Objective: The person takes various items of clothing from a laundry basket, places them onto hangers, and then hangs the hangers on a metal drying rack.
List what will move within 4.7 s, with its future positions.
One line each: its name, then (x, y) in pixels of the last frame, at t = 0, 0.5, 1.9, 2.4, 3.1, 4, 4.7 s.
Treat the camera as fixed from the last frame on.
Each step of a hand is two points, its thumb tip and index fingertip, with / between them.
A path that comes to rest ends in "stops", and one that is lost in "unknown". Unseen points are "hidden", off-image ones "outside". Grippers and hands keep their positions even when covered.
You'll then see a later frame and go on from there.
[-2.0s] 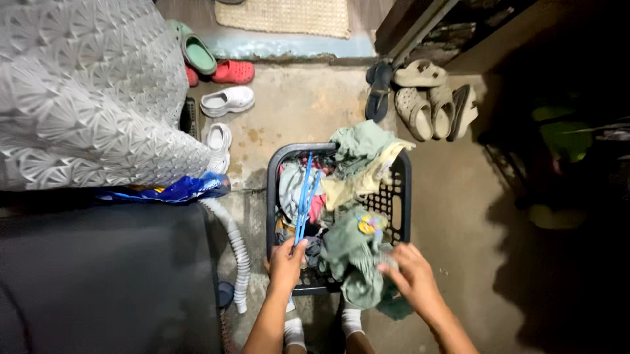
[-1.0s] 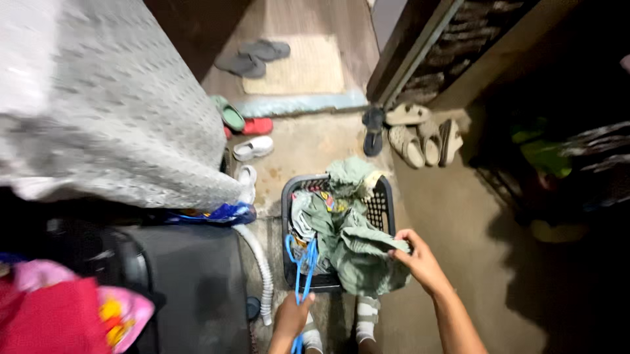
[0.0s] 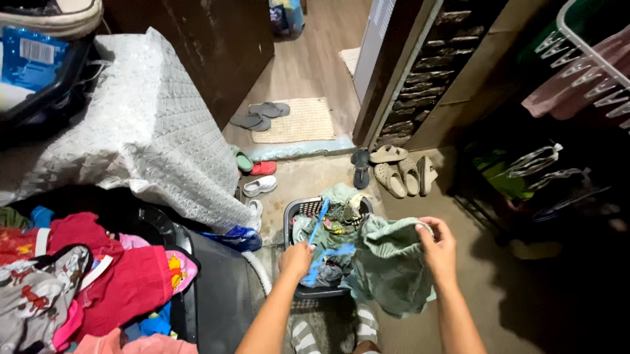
sage green shorts: (394, 265) (407, 255) (366, 257) (355, 238) (368, 254) (376, 242) (394, 237)
blue plastic hanger: (315, 231) (337, 227) (404, 176) (371, 236) (371, 226) (338, 202) (453, 196)
left hand: (314, 247)/(312, 253) (318, 238)/(319, 249) (339, 224)/(341, 211) (289, 218)/(309, 205) (375, 238)/(370, 228) (348, 216)/(344, 214) (391, 216)/(381, 211)
right hand: (419, 226)/(420, 221) (432, 220)/(434, 216) (413, 220)/(411, 223) (417, 257)/(422, 250) (410, 212)/(409, 222) (495, 214)/(486, 206) (490, 241)/(489, 227)

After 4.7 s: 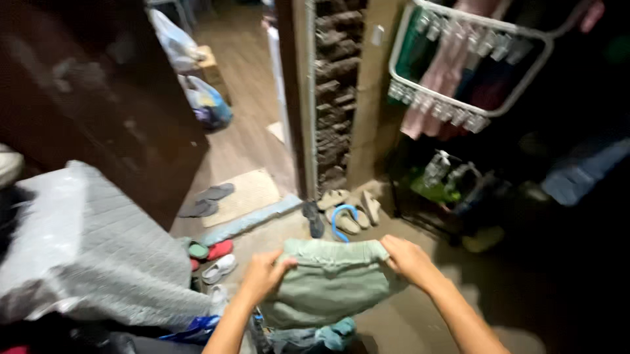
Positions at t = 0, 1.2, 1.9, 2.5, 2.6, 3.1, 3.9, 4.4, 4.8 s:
sage green shorts: (333, 283) (402, 240) (421, 244) (433, 218) stops
blue plastic hanger: (343, 234) (446, 206) hidden hidden hidden hidden hidden hidden hidden
blue plastic hanger: hidden hidden hidden (294, 307) (294, 307) (294, 307) (314, 277) (350, 259) (330, 245)
pale yellow and green ruffled dress: hidden (291, 261) (291, 261) (291, 261) (291, 261) (291, 261) (291, 261) (292, 250) (295, 248)
left hand: (294, 267)/(290, 265) (440, 213)/(440, 216) (423, 228)/(424, 232) (399, 254)/(397, 259) (381, 263)/(377, 269) (309, 332)/(307, 335) (277, 290)/(278, 290) (311, 242)/(311, 240) (279, 231)/(284, 237)
right hand: (386, 261)/(382, 250) (431, 242)/(435, 231) (432, 204)/(436, 206) (398, 240)/(401, 233) (385, 247)/(385, 244) (333, 294)/(332, 290) (325, 276)/(332, 274) (352, 271)/(346, 278) (324, 273)/(328, 264)

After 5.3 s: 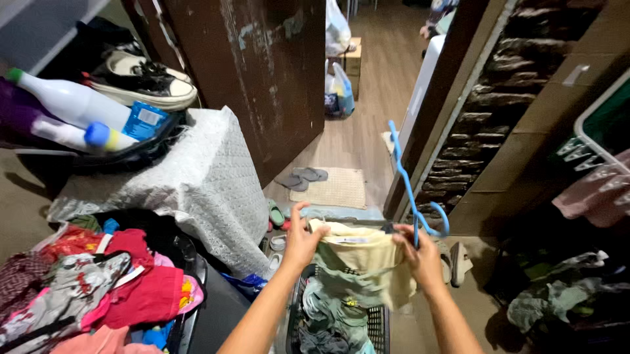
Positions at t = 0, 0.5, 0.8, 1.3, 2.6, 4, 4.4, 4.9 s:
blue plastic hanger: (411, 197) (406, 186) (387, 191) (412, 194) (356, 238) (369, 251) (321, 255) (334, 267)
pale yellow and green ruffled dress: (362, 264) (367, 262) (355, 273) (324, 282) (285, 314) (312, 291) (323, 303) (339, 312)
left hand: (326, 229)/(310, 209) (325, 232)/(313, 233) (326, 242)/(312, 240) (334, 235)/(312, 237) (277, 279)/(288, 259) (327, 257)/(327, 252) (283, 270)/(285, 259) (300, 277)/(299, 274)
right hand: (398, 240)/(395, 233) (404, 231)/(405, 228) (390, 242)/(398, 229) (387, 226)/(380, 229) (376, 267)/(375, 272) (339, 308)/(331, 287) (382, 296)/(384, 290) (397, 279)/(397, 278)

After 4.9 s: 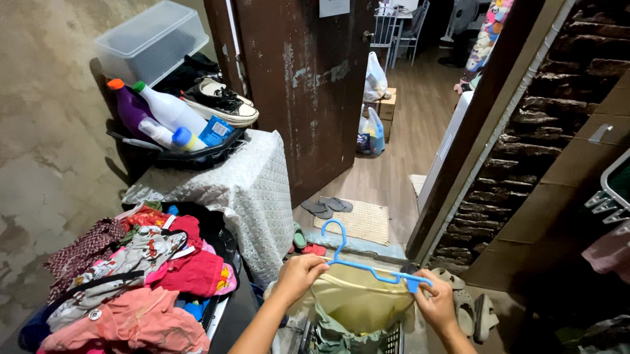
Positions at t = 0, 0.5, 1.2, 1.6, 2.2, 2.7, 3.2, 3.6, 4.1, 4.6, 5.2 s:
blue plastic hanger: (356, 264) (345, 264) (343, 275) (356, 278) (346, 264) (354, 263) (399, 267) (445, 277) (487, 312) (606, 329) (629, 320)
pale yellow and green ruffled dress: (356, 307) (349, 301) (353, 307) (348, 307) (354, 309) (360, 302) (378, 309) (411, 310) (452, 309) outside (568, 327)
left hand: (326, 267)/(325, 265) (310, 269)/(314, 263) (312, 274)/(312, 271) (335, 282)/(333, 276) (331, 267)/(329, 264) (339, 266)/(337, 263) (315, 263)/(318, 258) (347, 254)/(346, 255) outside/(485, 341) outside outside
right hand: (413, 285)/(413, 286) (397, 288)/(402, 290) (406, 288)/(412, 291) (390, 304)/(388, 295) (414, 289)/(408, 279) (406, 283)/(412, 276) (429, 294)/(440, 300) (473, 316)/(480, 319) outside outside (590, 321)/(587, 317)

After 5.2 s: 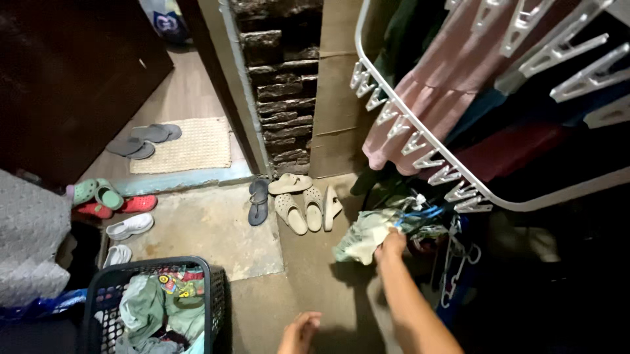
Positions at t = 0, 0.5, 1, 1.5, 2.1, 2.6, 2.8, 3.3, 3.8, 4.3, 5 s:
pale yellow and green ruffled dress: (366, 238) (365, 246) (381, 261) (381, 261) (381, 261) (381, 261) (381, 261) (381, 261) hidden hidden hidden
white plastic hanger: (457, 267) (457, 267) (457, 267) (444, 271) (266, 318) (172, 313) (177, 306) (167, 270) (387, 144) hidden hidden
left hand: (312, 317)/(315, 314) (320, 324)/(324, 317) (343, 325)/(348, 317) (352, 318)/(354, 318) outside outside outside (15, 281)/(35, 261) (293, 281)/(258, 220) unknown
right hand: (388, 222)/(387, 218) (382, 228)/(379, 229) (418, 274)/(440, 279) (443, 274)/(452, 276) (242, 341)/(241, 342) outside (120, 352)/(119, 345) (131, 353)/(126, 345) (456, 298)/(442, 263) unknown

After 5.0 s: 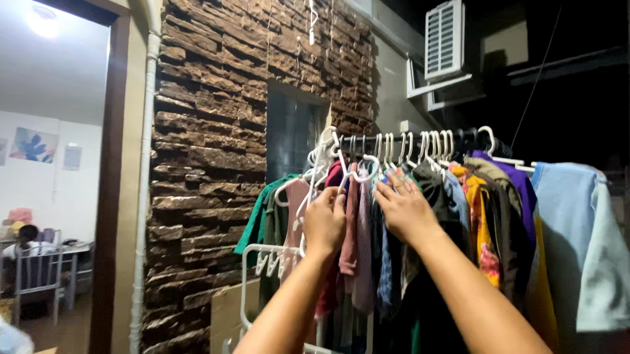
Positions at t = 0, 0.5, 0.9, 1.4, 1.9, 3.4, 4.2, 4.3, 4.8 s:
white plastic hanger: (333, 177) (351, 173) (363, 164) (357, 166) (352, 163) outside hidden outside outside
blue denim shorts: hidden (373, 207) (373, 207) (373, 207) (363, 197) outside outside outside hidden
cream-white plastic hanger: hidden hidden hidden hidden (393, 161) outside outside outside outside
left hand: (341, 194)/(341, 191) (356, 195)/(351, 193) (361, 186)/(360, 182) (365, 187)/(362, 189) (360, 189)/(361, 192) outside outside outside outside
right hand: (388, 210)/(374, 190) (394, 205)/(386, 197) (427, 201)/(413, 198) (390, 196)/(411, 200) (398, 183)/(401, 196) outside outside outside outside

